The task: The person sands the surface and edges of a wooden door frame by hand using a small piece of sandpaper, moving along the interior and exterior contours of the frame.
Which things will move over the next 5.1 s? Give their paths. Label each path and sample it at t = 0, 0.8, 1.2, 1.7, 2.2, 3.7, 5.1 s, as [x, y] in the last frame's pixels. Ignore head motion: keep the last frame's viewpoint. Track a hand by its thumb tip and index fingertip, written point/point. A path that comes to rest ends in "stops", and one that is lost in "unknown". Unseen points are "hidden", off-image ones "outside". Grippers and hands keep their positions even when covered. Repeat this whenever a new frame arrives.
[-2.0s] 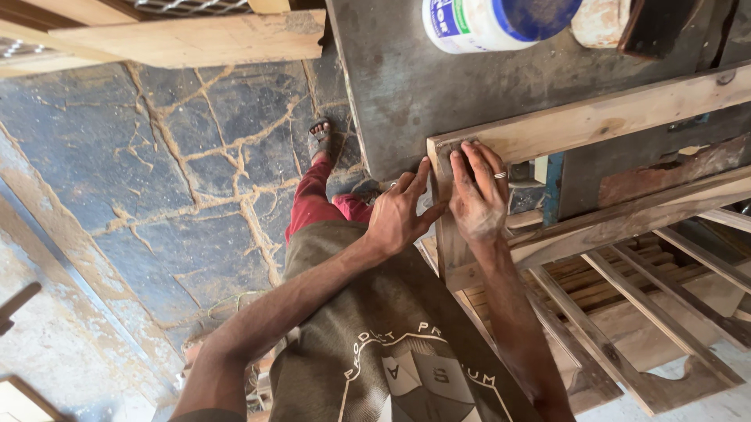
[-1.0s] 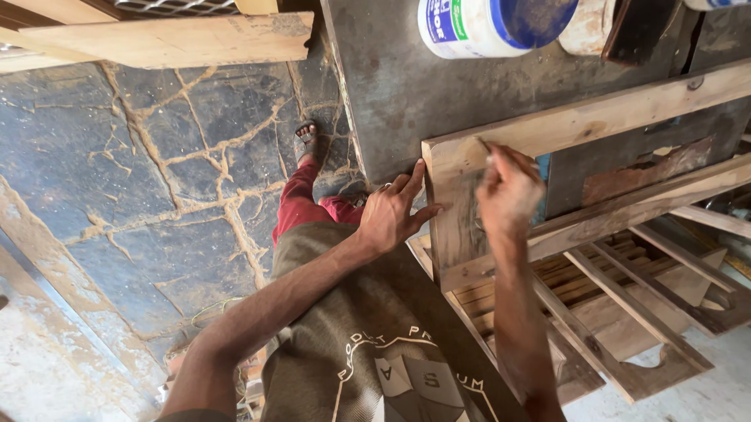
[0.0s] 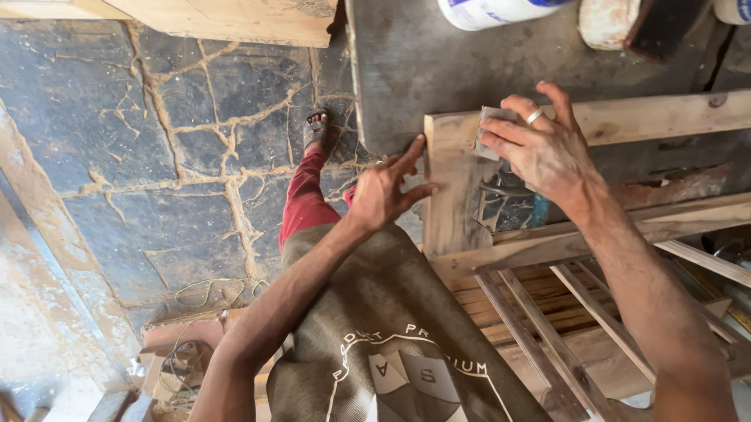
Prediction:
small piece of sandpaper: [494, 132] [573, 189] [580, 214] [645, 161] [643, 104] [643, 117] [603, 240]
left hand: [437, 194]/[418, 136] [463, 184]/[444, 137] [461, 184]/[438, 145] [458, 172]/[449, 142] [458, 166]/[446, 139] [453, 171]/[442, 142] [480, 175]/[463, 145]
right hand: [505, 150]/[487, 143] [575, 197]/[569, 190] [584, 221]/[586, 219] [644, 172]/[644, 173] [637, 124]/[648, 107] [645, 122]/[643, 114] [613, 245]/[611, 237]

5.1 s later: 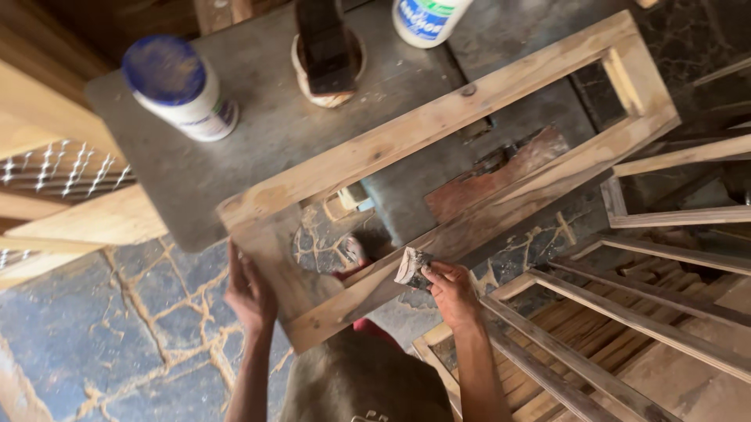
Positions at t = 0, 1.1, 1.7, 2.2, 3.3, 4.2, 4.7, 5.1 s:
small piece of sandpaper: [414, 268] [511, 107] [448, 130] [488, 92] [465, 99] [486, 85] [465, 124] [497, 139]
left hand: [246, 258]/[228, 240] [264, 231]/[245, 222] [263, 231]/[246, 226] [262, 233]/[245, 232] [267, 224]/[255, 224] [271, 224]/[257, 224] [268, 230]/[254, 233] [269, 224]/[253, 219]
right hand: [425, 269]/[419, 263] [513, 110]/[510, 110] [464, 127]/[461, 124] [496, 103]/[489, 91] [475, 115]/[470, 108] [498, 92]/[492, 88] [483, 118]/[474, 115] [504, 141]/[499, 135]

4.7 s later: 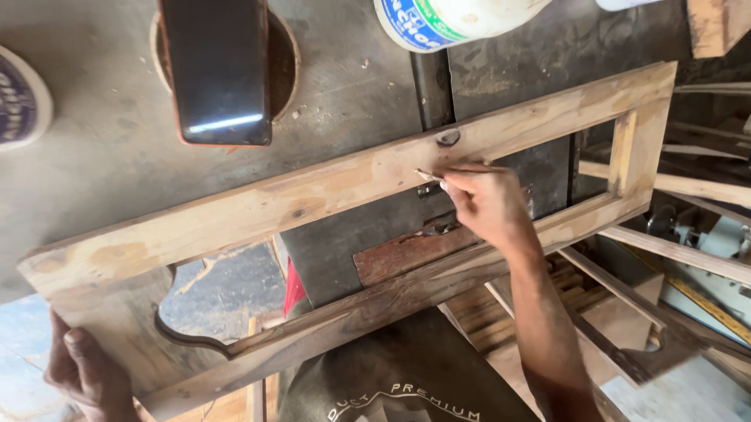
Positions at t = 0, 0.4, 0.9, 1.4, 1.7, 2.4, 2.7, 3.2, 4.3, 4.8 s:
small piece of sandpaper: [429, 177] [464, 211] [560, 173] [516, 149] [548, 112] outside [701, 199] [678, 155] [573, 119] [523, 139]
left hand: [68, 335]/[67, 296] [57, 350]/[50, 299] [113, 359]/[65, 352] [402, 329]/[374, 344] [406, 403]/outside [420, 375]/[387, 400] [421, 361]/[381, 383] [461, 303]/[431, 318] [467, 281]/[415, 264] [466, 281]/[417, 264]
right hand: [456, 178]/[446, 168] [470, 218]/[467, 206] [558, 185]/[558, 172] [522, 152]/[519, 149] [562, 104]/[548, 106] outside [713, 197]/[711, 186] [680, 163]/[685, 151] [584, 128]/[580, 114] [532, 150]/[531, 137]

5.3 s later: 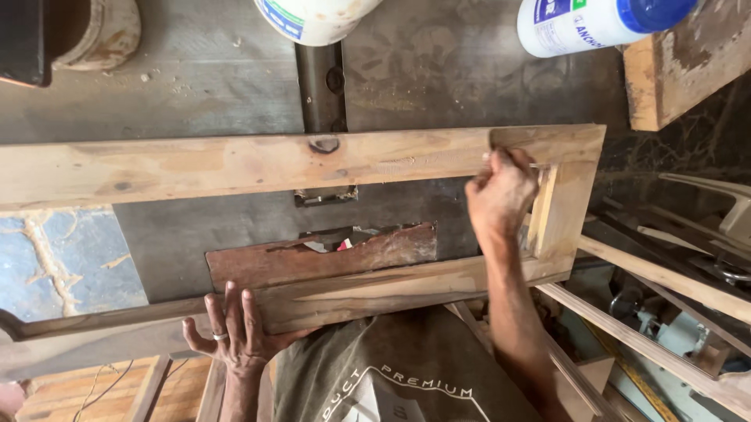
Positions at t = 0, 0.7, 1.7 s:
small piece of sandpaper: [493, 148] [359, 192] [428, 222]
left hand: [310, 326]/[246, 288] [309, 328]/[244, 290] [324, 333]/[238, 295]
right hand: [494, 170]/[487, 163] [370, 201]/[367, 201] [447, 219]/[436, 209]

